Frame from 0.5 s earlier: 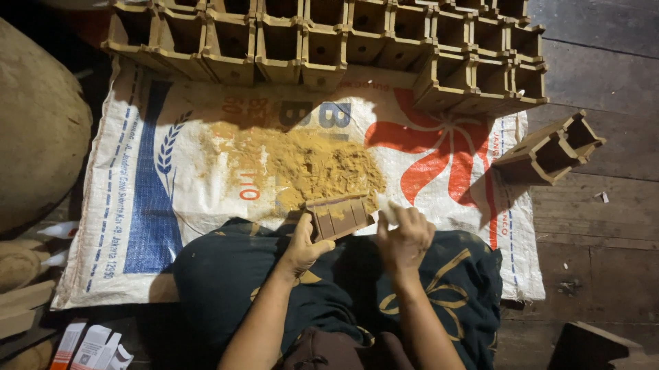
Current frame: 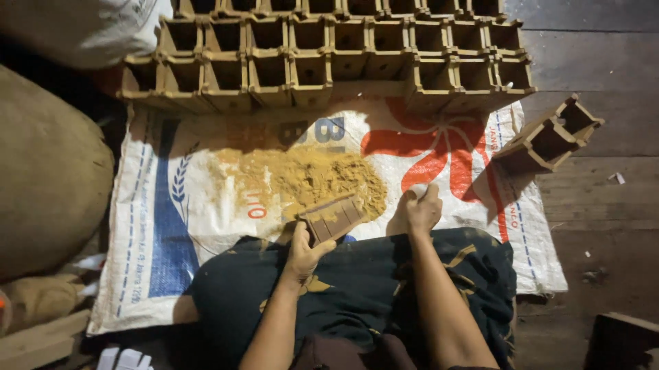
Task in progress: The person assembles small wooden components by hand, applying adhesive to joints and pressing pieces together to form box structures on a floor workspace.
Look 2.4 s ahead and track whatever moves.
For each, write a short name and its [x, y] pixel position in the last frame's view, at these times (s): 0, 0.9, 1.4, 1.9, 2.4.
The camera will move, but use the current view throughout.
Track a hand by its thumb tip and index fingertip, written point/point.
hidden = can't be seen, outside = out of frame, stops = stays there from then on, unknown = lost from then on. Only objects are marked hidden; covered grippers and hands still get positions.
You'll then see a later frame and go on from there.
small wooden box: [333, 219] [256, 179] [315, 208] [320, 212] [321, 213]
left hand: [327, 249]/[312, 223] [279, 205]/[262, 186] [307, 235]/[294, 207] [296, 223]/[296, 208] [311, 218]/[309, 212]
right hand: [413, 192]/[423, 188] [421, 208]/[443, 183] [351, 228]/[349, 205] [345, 224]/[350, 219] [364, 194]/[357, 201]

